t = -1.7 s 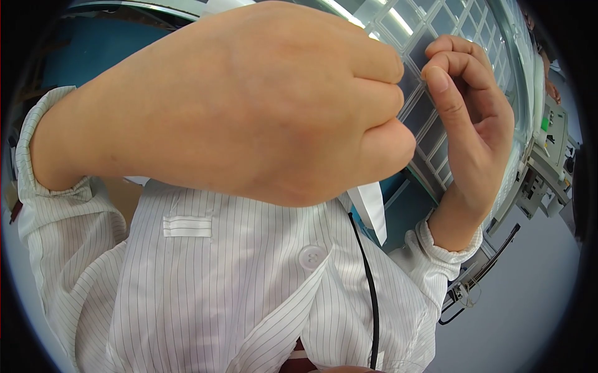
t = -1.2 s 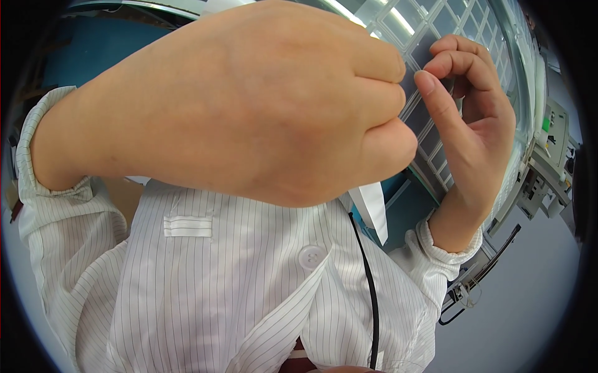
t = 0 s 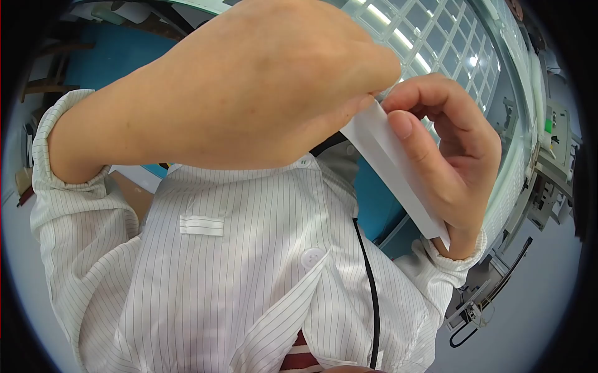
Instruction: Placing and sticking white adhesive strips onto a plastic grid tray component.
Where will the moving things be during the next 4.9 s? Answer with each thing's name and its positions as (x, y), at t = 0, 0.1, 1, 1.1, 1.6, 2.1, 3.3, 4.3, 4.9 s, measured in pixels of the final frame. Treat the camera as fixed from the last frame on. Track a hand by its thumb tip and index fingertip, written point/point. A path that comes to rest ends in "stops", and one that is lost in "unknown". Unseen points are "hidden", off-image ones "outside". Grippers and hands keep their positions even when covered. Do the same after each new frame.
white adhesive backing strip: (378, 145) (377, 149) (366, 152) (365, 153) (364, 150) (375, 141) (380, 182) (364, 150) (330, 122)
left hand: (341, 106)/(341, 92) (350, 113)/(356, 102) (332, 117)/(341, 102) (335, 108)/(344, 97) (337, 106)/(340, 92) (362, 109)/(372, 97) (369, 124)/(378, 115) (325, 132)/(323, 112) (270, 114)/(283, 80)
right hand: (388, 126)/(388, 100) (390, 127)/(393, 106) (407, 75)/(412, 82) (405, 72)/(411, 79) (399, 69)/(408, 75) (405, 64)/(401, 66) (411, 80)/(424, 73) (413, 125)/(416, 112) (373, 49)/(372, 42)

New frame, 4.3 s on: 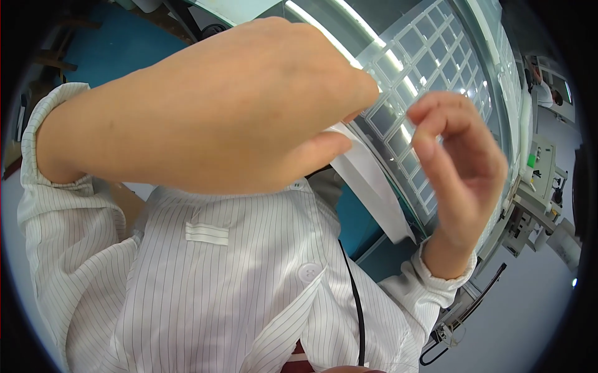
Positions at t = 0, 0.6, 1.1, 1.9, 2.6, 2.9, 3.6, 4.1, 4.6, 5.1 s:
white adhesive backing strip: (357, 166) (326, 131) (311, 110) (328, 92) (334, 88) (312, 101) (346, 141) hidden outside outside
left hand: (316, 142)/(318, 120) (260, 115)/(282, 79) (257, 90)/(278, 54) (285, 59)/(310, 29) (288, 51)/(297, 26) (293, 62)/(288, 40) (298, 93)/(300, 75) unknown
right hand: (411, 145)/(414, 132) (379, 62)/(378, 55) (366, 43)/(368, 39) (383, 45)/(376, 38) (377, 52)/(379, 40) (370, 44)/(374, 39) (449, 57)/(449, 42) (472, 229)/(484, 201) (459, 222)/(468, 192) (453, 193)/(461, 170)

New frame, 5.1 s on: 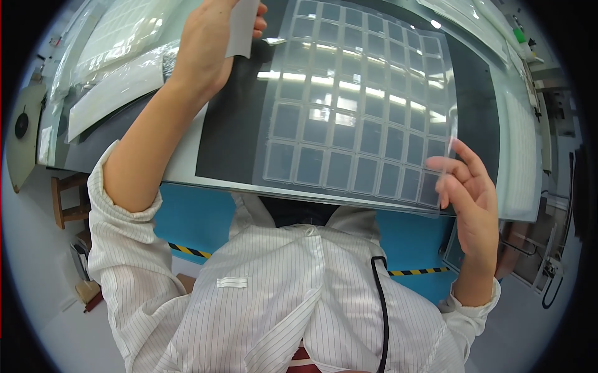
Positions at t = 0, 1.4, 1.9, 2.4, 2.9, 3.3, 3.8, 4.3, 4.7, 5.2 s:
white adhesive backing strip: (244, 17) (235, 12) (233, 36) (225, 39) outside outside outside outside outside hidden
clear plastic grid tray: (363, 96) (396, 130) (402, 136) (412, 146) (427, 149) (489, 148) (515, 151) (516, 151) (519, 146) (519, 146)
left hand: outside/(248, 3) outside/(228, 2) outside outside outside/(231, 6) outside/(223, 5) outside/(222, 5) outside/(237, 4) outside/(272, 2) (292, 12)/(295, 5)
right hand: (448, 175)/(450, 139) (450, 227)/(448, 212) (472, 222)/(464, 217) (487, 217)/(476, 210) (504, 203)/(499, 201) (547, 201)/(543, 195) (538, 197)/(535, 199) (530, 194)/(534, 207) (541, 127)/(545, 120) (144, 26)/(137, 22)

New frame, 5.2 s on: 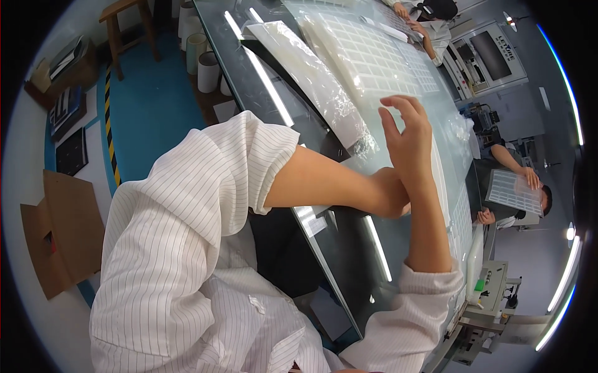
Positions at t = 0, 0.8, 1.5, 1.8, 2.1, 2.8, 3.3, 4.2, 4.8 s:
white adhesive backing strip: hidden hidden (402, 285) (352, 340) (405, 330) (417, 292) (408, 264) (411, 260) (413, 264)
clear plastic grid tray: (369, 58) (377, 66) (432, 183) (399, 246) (384, 253) (375, 267) (375, 267) (375, 267) (372, 278)
left hand: (407, 202)/(411, 198) (407, 205)/(412, 193) (391, 254)/(388, 249) (351, 298)/(352, 292) (388, 296)/(379, 291) (407, 269)/(410, 260) (405, 249)/(404, 240) (406, 247)/(408, 242) (409, 248)/(410, 243)
right hand: (384, 112)/(386, 103) (390, 84)/(394, 86) (486, 261)/(481, 254) (407, 336)/(402, 334) (381, 340)/(380, 339) (419, 300)/(429, 294) (413, 267)/(415, 262) (427, 261)/(428, 254) (425, 259)/(422, 254)

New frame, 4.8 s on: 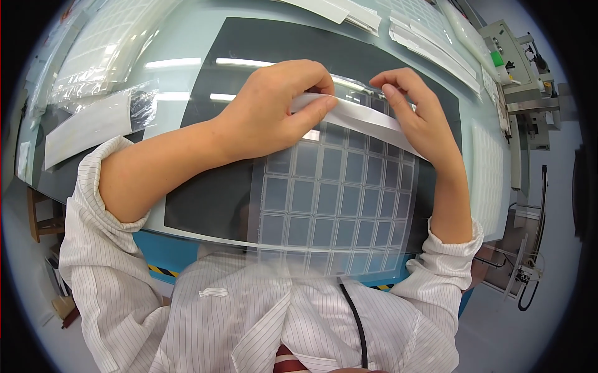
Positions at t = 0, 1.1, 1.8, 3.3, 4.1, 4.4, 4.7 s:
white adhesive backing strip: (360, 117) (373, 142) (375, 143) (375, 145) (375, 146) stops
left hand: (328, 104)/(323, 97) (347, 128)/(345, 118) (342, 128)/(345, 122) (336, 132)/(344, 125) (336, 133)/(351, 121) (346, 134)/(340, 126) (346, 134)/(339, 125)
right hand: (384, 88)/(377, 85) (374, 91)/(377, 95) (372, 94)/(376, 96) (369, 90)/(372, 95) (370, 93)/(375, 94) (374, 96)/(372, 96) (367, 95)/(371, 89)

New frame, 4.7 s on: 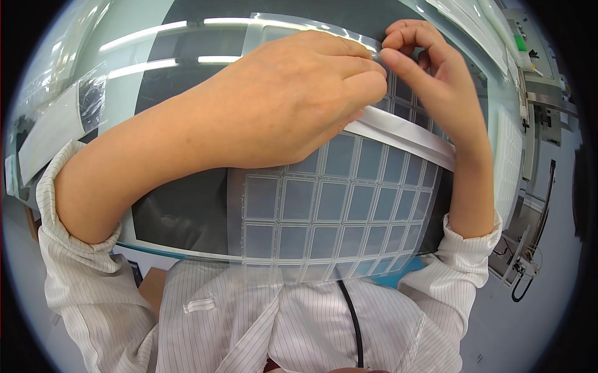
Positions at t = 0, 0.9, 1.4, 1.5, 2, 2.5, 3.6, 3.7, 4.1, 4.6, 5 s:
white adhesive backing strip: (392, 130) (379, 120) (374, 122) (375, 123) (376, 124) (371, 122) (351, 94) (355, 102) (348, 116) stops
left hand: (358, 110)/(349, 97) (332, 88)/(334, 80) (324, 99)/(331, 88) (323, 100)/(331, 88) (323, 100)/(331, 89) (319, 99)/(331, 86) (309, 77)/(308, 68) (306, 79)/(308, 68) (294, 95)/(302, 79) (294, 94)/(306, 79) (296, 96)/(308, 79)
right hand: (387, 57)/(391, 50) (386, 47)/(386, 48) (371, 45)/(372, 46) (370, 45)/(371, 46) (362, 46)/(371, 49) (366, 42)/(366, 44) (360, 67)/(363, 65) (359, 38)/(359, 39) (343, 32)/(345, 34) stops

